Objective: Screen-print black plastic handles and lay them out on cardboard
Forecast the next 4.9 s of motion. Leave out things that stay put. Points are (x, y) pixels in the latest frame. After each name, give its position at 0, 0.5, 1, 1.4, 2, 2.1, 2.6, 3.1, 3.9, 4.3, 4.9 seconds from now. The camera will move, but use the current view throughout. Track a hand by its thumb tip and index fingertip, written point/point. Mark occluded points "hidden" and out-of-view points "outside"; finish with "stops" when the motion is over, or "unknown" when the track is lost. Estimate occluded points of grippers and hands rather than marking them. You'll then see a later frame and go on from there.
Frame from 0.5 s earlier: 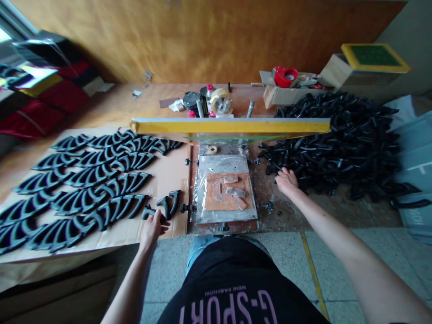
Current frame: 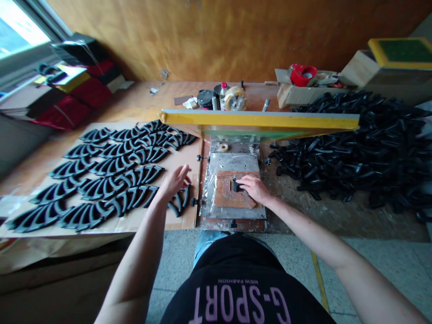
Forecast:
screen-printing frame with yellow edge: (251, 128) (239, 184) (236, 183) (236, 183) (250, 132) (254, 129) (254, 129) (254, 129) (236, 183) (236, 183) (240, 178)
small clear squeegee block: (237, 132) (237, 132) (236, 186) (236, 188) hidden hidden hidden hidden (234, 159) (238, 183) (222, 118)
black plastic handle: (241, 185) hidden hidden hidden (241, 184) (240, 183) (162, 212) (164, 210) (168, 208) stops
black plastic handle: hidden hidden hidden hidden hidden hidden (277, 159) (243, 184) (161, 212) (161, 212) hidden
left hand: (188, 166)/(190, 170) (201, 182)/(205, 178) (210, 190)/(206, 182) (209, 190)/(207, 183) (176, 130)/(197, 132) (190, 146)/(205, 146) (172, 209)/(181, 214) (179, 187)/(179, 194) (209, 192)/(204, 183) (209, 192)/(208, 188) (190, 169)/(202, 171)
right hand: (242, 185)/(238, 183) (268, 162)/(264, 155) (244, 185)/(241, 188) (241, 189)/(237, 190) (255, 166)/(260, 168) (246, 181)/(251, 181) (275, 172)/(271, 172) (249, 184)/(242, 179) (238, 166)/(237, 158) (244, 188)/(238, 190) (262, 139)/(261, 130)

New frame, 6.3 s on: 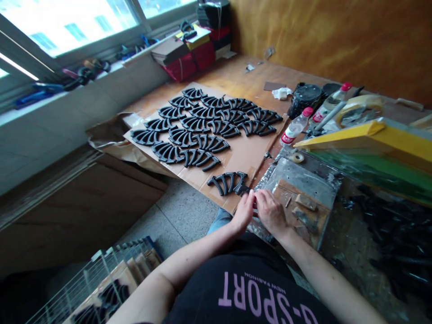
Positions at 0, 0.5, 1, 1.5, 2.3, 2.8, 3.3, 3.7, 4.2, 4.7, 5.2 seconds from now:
screen-printing frame with yellow edge: (375, 153) (375, 153) (375, 153) (375, 153) (375, 153) (419, 185) outside outside outside (340, 224) (307, 211)
small clear squeegee block: (369, 146) (369, 146) (369, 146) (369, 146) (369, 146) (369, 146) (369, 146) (369, 146) (369, 146) (369, 146) (313, 216)
black plastic handle: (242, 181) (241, 173) (245, 167) (247, 160) (263, 141) hidden hidden hidden (270, 147) stops
black plastic handle: (234, 181) (232, 177) (236, 167) (238, 160) (255, 136) hidden hidden hidden hidden (265, 146) (265, 146)
black plastic handle: (226, 183) (226, 179) (229, 169) (231, 162) (247, 138) hidden hidden hidden hidden (259, 145) (259, 145)
black plastic handle: (218, 184) (219, 181) (222, 173) (224, 166) (240, 139) hidden hidden hidden hidden (254, 144) (254, 144)
black plastic handle: (244, 191) (212, 186) (215, 179) (217, 171) (234, 139) hidden hidden hidden hidden (248, 145) (248, 145)
black plastic handle: hidden hidden hidden hidden hidden hidden hidden (353, 232) (304, 208) hidden hidden
left hand: (253, 191)/(259, 198) (214, 185)/(218, 197) (216, 178)/(222, 191) (223, 179)/(225, 181) (233, 179)/(234, 175) (235, 179)/(232, 175) (237, 179)/(231, 174) (236, 179)/(232, 174) (274, 155)/(272, 150) (283, 180)/(282, 180) (270, 194)/(266, 183)
right hand: (258, 198)/(256, 199) (238, 180)/(239, 177) (219, 183)/(226, 176) (223, 176)/(229, 171) (238, 147)/(243, 141) (333, 185)/(335, 180) unknown

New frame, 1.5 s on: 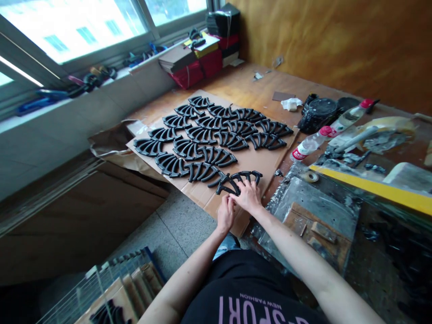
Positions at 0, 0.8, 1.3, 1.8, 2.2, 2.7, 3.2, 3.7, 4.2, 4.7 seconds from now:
screen-printing frame with yellow edge: (381, 187) (381, 187) outside outside outside outside (382, 283) (329, 245) (321, 240) (423, 204)
small clear squeegee block: (409, 177) (409, 177) (409, 177) (409, 177) (409, 177) (409, 177) (409, 177) (338, 257) (351, 258) hidden
black plastic handle: (257, 177) (274, 155) hidden hidden hidden (283, 165) stops
black plastic handle: (248, 176) (266, 151) hidden hidden hidden hidden (278, 164) stops
black plastic handle: (240, 178) (257, 151) hidden hidden hidden hidden (272, 163) stops
black plastic handle: (232, 182) (249, 152) hidden hidden hidden hidden (266, 162) stops
black plastic handle: (225, 188) (243, 153) hidden hidden hidden hidden (261, 164) stops
black plastic handle: hidden hidden hidden hidden (377, 267) (322, 239) hidden hidden hidden (323, 241)
left hand: (230, 197)/(232, 198) (241, 196)/(241, 191) (242, 196)/(240, 190) (245, 196)/(238, 189) (244, 196)/(239, 189) (295, 184)/(290, 175) (306, 216)/(301, 210) (284, 220)/(278, 205) (291, 223)/(281, 205) (350, 178)/(353, 181)
right hand: (231, 193)/(237, 188) (246, 162)/(252, 155) (357, 215)/(358, 208) unknown

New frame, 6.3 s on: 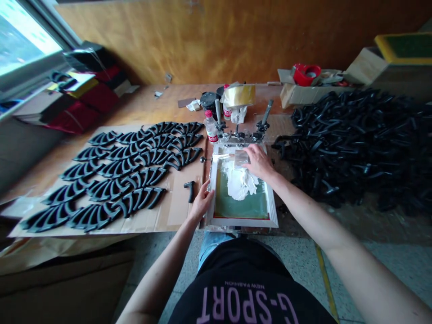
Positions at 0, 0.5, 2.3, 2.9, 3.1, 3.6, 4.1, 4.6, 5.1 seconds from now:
screen-printing frame with yellow edge: (241, 184) (241, 185) (260, 126) (242, 184) (242, 184) (242, 186) (252, 162) (253, 127) (253, 127)
small clear squeegee block: (242, 158) (240, 183) hidden (241, 157) (240, 165) (238, 197) (239, 143) stops
black plastic handle: hidden hidden (242, 187) hidden hidden hidden (243, 188) (223, 197) (177, 198)
right hand: (246, 163)/(245, 150) (248, 186)/(243, 188) (245, 187)/(239, 185) (252, 163)/(252, 148) (243, 172)/(241, 167) (247, 193)/(242, 194) (276, 146)/(275, 147) (236, 194)/(238, 197) (290, 179)/(286, 174)

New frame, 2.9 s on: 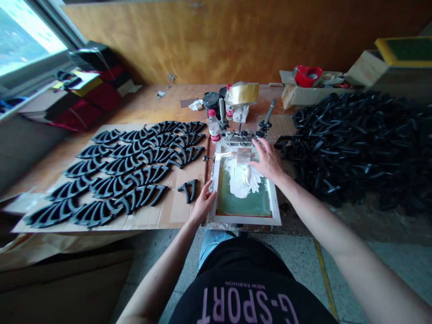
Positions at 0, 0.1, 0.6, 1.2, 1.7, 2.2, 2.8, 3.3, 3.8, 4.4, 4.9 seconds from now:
screen-printing frame with yellow edge: (244, 183) (244, 183) (244, 184) (256, 158) (258, 124) (258, 124) (250, 176) (243, 182) (243, 182) (260, 126) (260, 126)
small clear squeegee block: (244, 156) (243, 163) (242, 193) (247, 137) (247, 137) (247, 137) (247, 137) (244, 179) (245, 177) hidden hidden
black plastic handle: hidden hidden hidden (247, 184) (227, 194) (180, 195) stops
black plastic handle: hidden hidden hidden hidden hidden (289, 174) hidden hidden hidden (246, 183) (175, 202)
left hand: (216, 192)/(211, 182) (217, 192)/(213, 184) (216, 192)/(213, 186) (188, 146)/(206, 147) (229, 193)/(236, 199) (191, 190)/(189, 198) (200, 167)/(212, 169) (217, 191)/(213, 183) (216, 189)/(213, 182) (195, 140)/(209, 140) (183, 201)/(189, 205)
right hand: (254, 161)/(255, 147) (245, 170)/(243, 165) (250, 191)/(245, 192) (278, 145)/(277, 146) (238, 191)/(241, 194) (291, 178)/(288, 173) unknown

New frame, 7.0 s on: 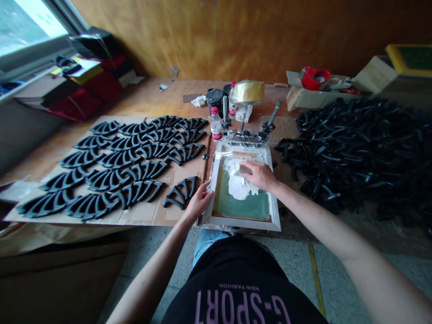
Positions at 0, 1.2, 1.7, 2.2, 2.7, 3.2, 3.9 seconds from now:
screen-printing frame with yellow edge: (243, 185) (266, 137) stops
small clear squeegee block: (244, 170) hidden (250, 122) stops
black plastic handle: (194, 185) (194, 185) (198, 173) (198, 167) stops
black plastic handle: (188, 188) (188, 188) (191, 177) (190, 168) stops
black plastic handle: (182, 192) (182, 192) (186, 182) (185, 171) stops
black plastic handle: (177, 196) (177, 196) (178, 187) (178, 174) stops
black plastic handle: hidden (166, 207) (173, 194) (171, 178) stops
left hand: (214, 192)/(211, 183) (172, 203)/(180, 208) (178, 192)/(182, 200) (175, 179)/(176, 186) (176, 195)/(175, 191) (181, 196)/(181, 192) (181, 196)/(182, 192)
right hand: (241, 176)/(237, 168) (187, 202)/(189, 198) (193, 184)/(196, 182) (192, 178)/(196, 174) (193, 180)/(192, 176) (215, 170)/(216, 172) (196, 178)/(198, 177)

